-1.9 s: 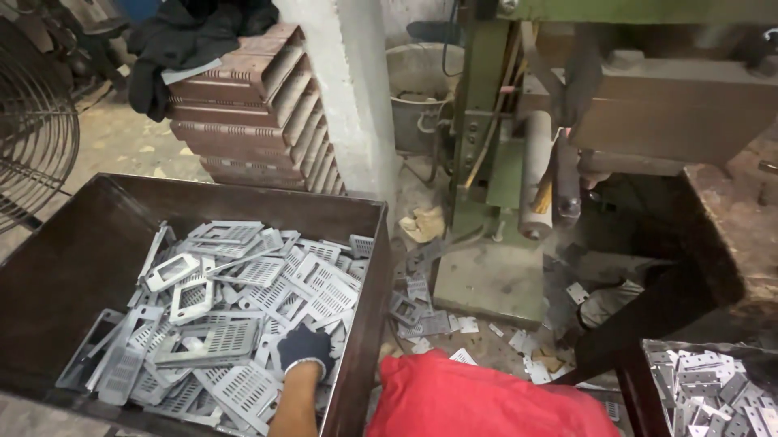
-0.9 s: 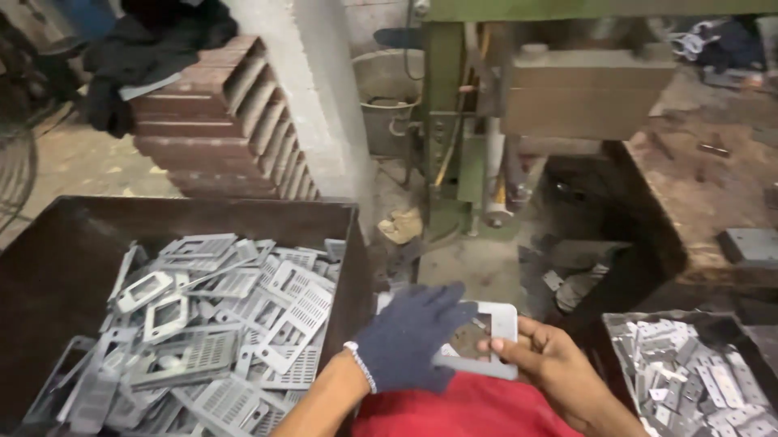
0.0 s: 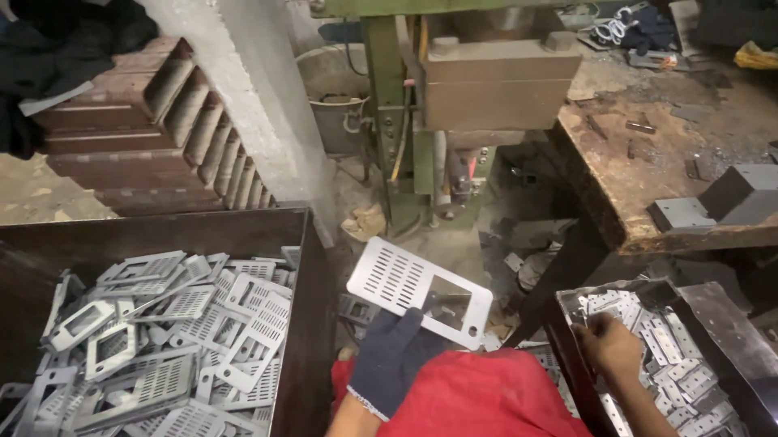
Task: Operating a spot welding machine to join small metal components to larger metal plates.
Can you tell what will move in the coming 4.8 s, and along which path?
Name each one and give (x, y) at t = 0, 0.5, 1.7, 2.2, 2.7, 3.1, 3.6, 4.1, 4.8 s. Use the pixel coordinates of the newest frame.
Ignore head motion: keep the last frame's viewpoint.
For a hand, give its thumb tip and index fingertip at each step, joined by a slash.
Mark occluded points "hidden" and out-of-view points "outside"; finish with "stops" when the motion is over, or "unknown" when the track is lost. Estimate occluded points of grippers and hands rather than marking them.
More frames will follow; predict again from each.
vented grey metal plate with window: (419, 293) (422, 292) (433, 283) (418, 259) (425, 240) (441, 160) (434, 165) (441, 159) (441, 165)
small metal hinge: hidden hidden (452, 306) (443, 279) (456, 256) (470, 172) (483, 177) (473, 169) (482, 167)
left hand: (413, 313)/(421, 290) (417, 320)/(423, 292) (426, 310)/(431, 292) (408, 284)/(410, 266) (407, 270)/(413, 255) (429, 181)/(431, 174) (426, 176)/(431, 176) (403, 187)/(396, 171) (396, 169)/(399, 172)
right hand: (576, 325)/(591, 325) (608, 319)/(610, 315) (460, 317)/(458, 308) (488, 299)/(480, 299) (507, 279)/(500, 277) (523, 183)/(519, 186) (518, 172)/(513, 174) (523, 173)/(518, 175) (533, 171)/(533, 176)

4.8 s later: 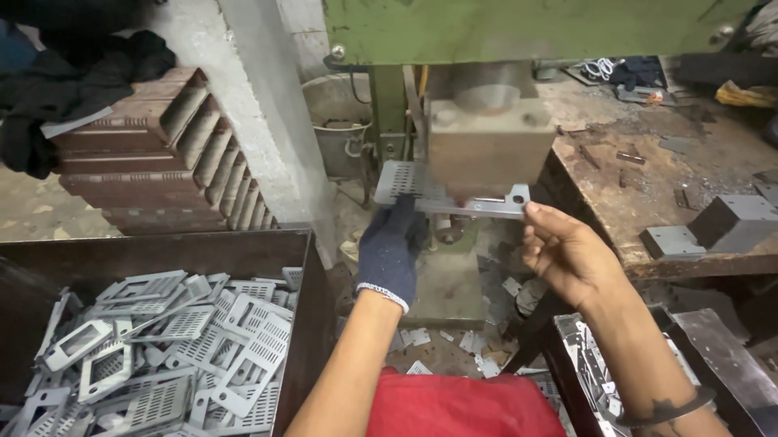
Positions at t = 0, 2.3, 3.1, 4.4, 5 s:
vented grey metal plate with window: (445, 198) hidden (475, 314) (514, 297) (520, 277)
small metal hinge: (484, 202) hidden (448, 320) (479, 302) (483, 282)
small square grey cover plate: hidden (556, 258) (472, 334) (504, 321) (507, 304)
right hand: (533, 207)/(532, 211) (566, 288)/(607, 245) (504, 321)/(500, 311) (544, 312)/(538, 300) (553, 289)/(548, 275)

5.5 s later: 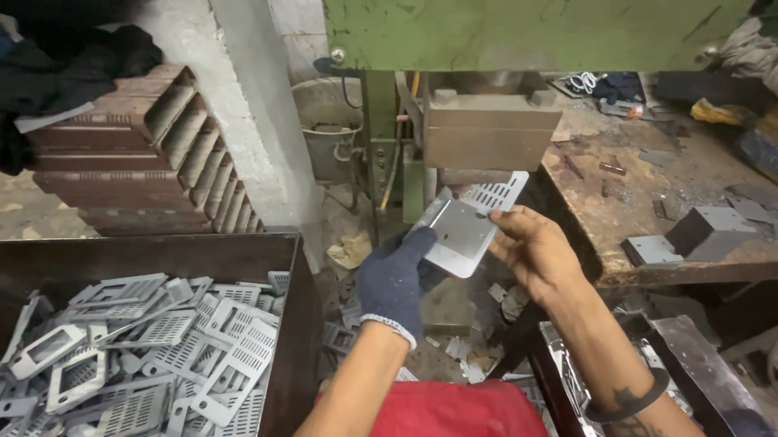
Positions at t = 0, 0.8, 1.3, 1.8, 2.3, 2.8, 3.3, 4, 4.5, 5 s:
vented grey metal plate with window: (469, 218) (469, 223) (464, 219) (465, 220) (508, 205) hidden hidden hidden hidden hidden
small square grey cover plate: (461, 231) (471, 229) (467, 225) (470, 222) (491, 215) hidden hidden hidden hidden hidden
vented grey metal plate with window: (236, 378) (236, 378) (236, 378) (236, 378) (236, 378) (244, 360) (200, 306) (373, 339) (444, 336) (431, 320)
small metal hinge: hidden hidden hidden hidden hidden hidden hidden hidden (466, 363) (445, 347)
left hand: (423, 234)/(427, 229) (431, 226)/(433, 221) (417, 236)/(419, 223) (425, 228)/(424, 215) (293, 257)/(299, 246) (243, 368)/(221, 353) (245, 330)/(199, 331) (365, 415)/(368, 387) (442, 376)/(448, 353) (420, 350)/(423, 335)
right hand: (500, 215)/(501, 213) (506, 208)/(506, 207) (509, 206)/(507, 205) (512, 195)/(506, 191) (533, 204)/(528, 206) unknown

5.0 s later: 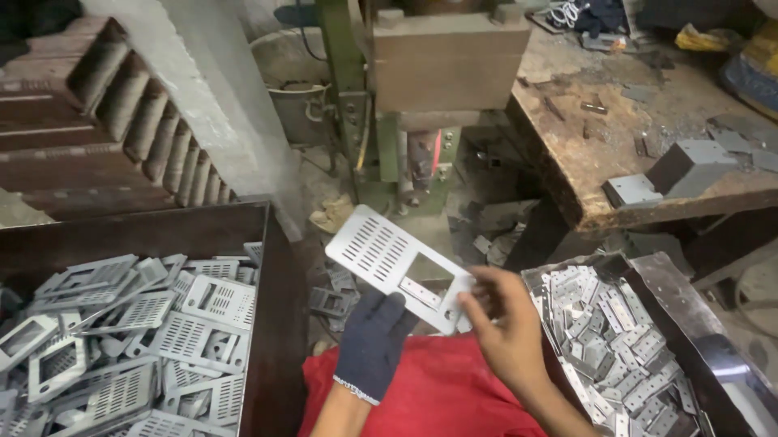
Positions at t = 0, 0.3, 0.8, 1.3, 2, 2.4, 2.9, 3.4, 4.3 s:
vented grey metal plate with window: (404, 267) (392, 245) (382, 239) (384, 238) (385, 169) (395, 133) (388, 143) (398, 139) (370, 140)
small metal hinge: (421, 293) (412, 270) (411, 266) (415, 264) (420, 193) (427, 146) (439, 161) (432, 153) hidden
left hand: (396, 298)/(398, 283) (383, 273)/(392, 253) (367, 272)/(375, 250) (373, 274)/(380, 255) (377, 202)/(385, 195) (391, 155)/(390, 147) (387, 160)/(393, 156) (369, 155)/(371, 151) (342, 156)/(345, 152)
right hand: (462, 300)/(472, 271) (456, 290)/(445, 288) (461, 283)/(454, 278) (466, 278)/(459, 272) (476, 204)/(469, 204) (481, 154)/(471, 150) (475, 154)/(473, 156) (482, 157)/(477, 157) (458, 160)/(454, 163)

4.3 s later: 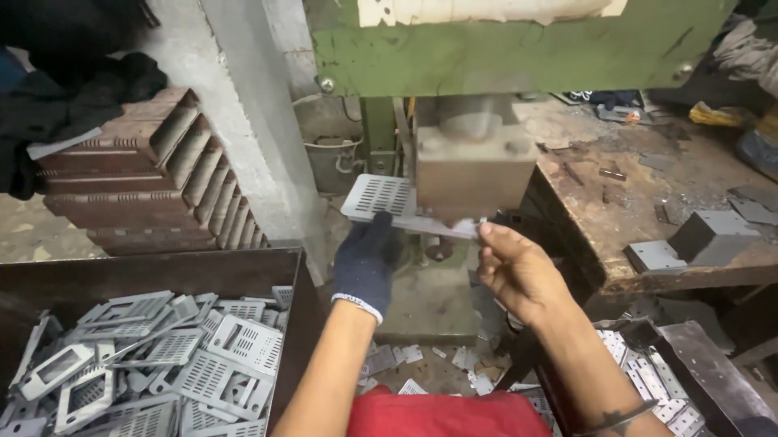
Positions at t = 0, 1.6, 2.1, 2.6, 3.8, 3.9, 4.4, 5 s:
vented grey metal plate with window: (413, 209) hidden (472, 309) (475, 323) (481, 321) (481, 320) (506, 309) (474, 242)
small metal hinge: hidden hidden hidden hidden (455, 329) (455, 327) (475, 316) (451, 239)
small square grey cover plate: hidden hidden (470, 326) (466, 338) (473, 345) (473, 343) (499, 333) (478, 248)
right hand: (491, 229)/(488, 231) (673, 258)/(726, 250) (480, 358)/(500, 300) (500, 326)/(495, 319) (509, 332)/(503, 323) (510, 332)/(503, 322) (536, 321)/(526, 307) (508, 229)/(499, 221)

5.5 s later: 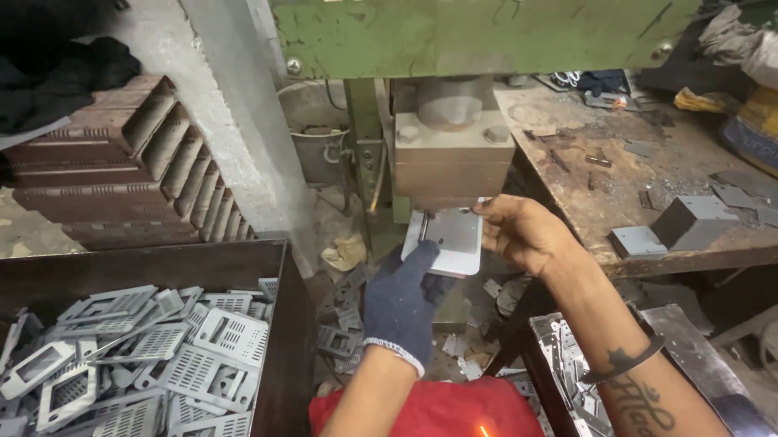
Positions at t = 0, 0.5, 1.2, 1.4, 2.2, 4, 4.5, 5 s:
vented grey metal plate with window: (446, 231) (443, 225) (443, 224) (443, 221) (480, 226) hidden hidden hidden
small metal hinge: (424, 227) (422, 220) hidden hidden (442, 236) hidden hidden hidden
small square grey cover plate: (452, 231) (449, 224) (449, 222) (450, 219) (468, 249) hidden hidden hidden
left hand: (424, 248)/(427, 238) (427, 243)/(416, 221) (430, 237)/(415, 216) (430, 238)/(412, 214) (431, 281)/(429, 247) (248, 404)/(231, 402) (247, 399)/(221, 380) (152, 359)/(140, 337)
right hand: (482, 207)/(478, 202) (485, 197)/(474, 188) (483, 187)/(478, 183) (486, 182)/(476, 178) (506, 237)/(510, 220) unknown

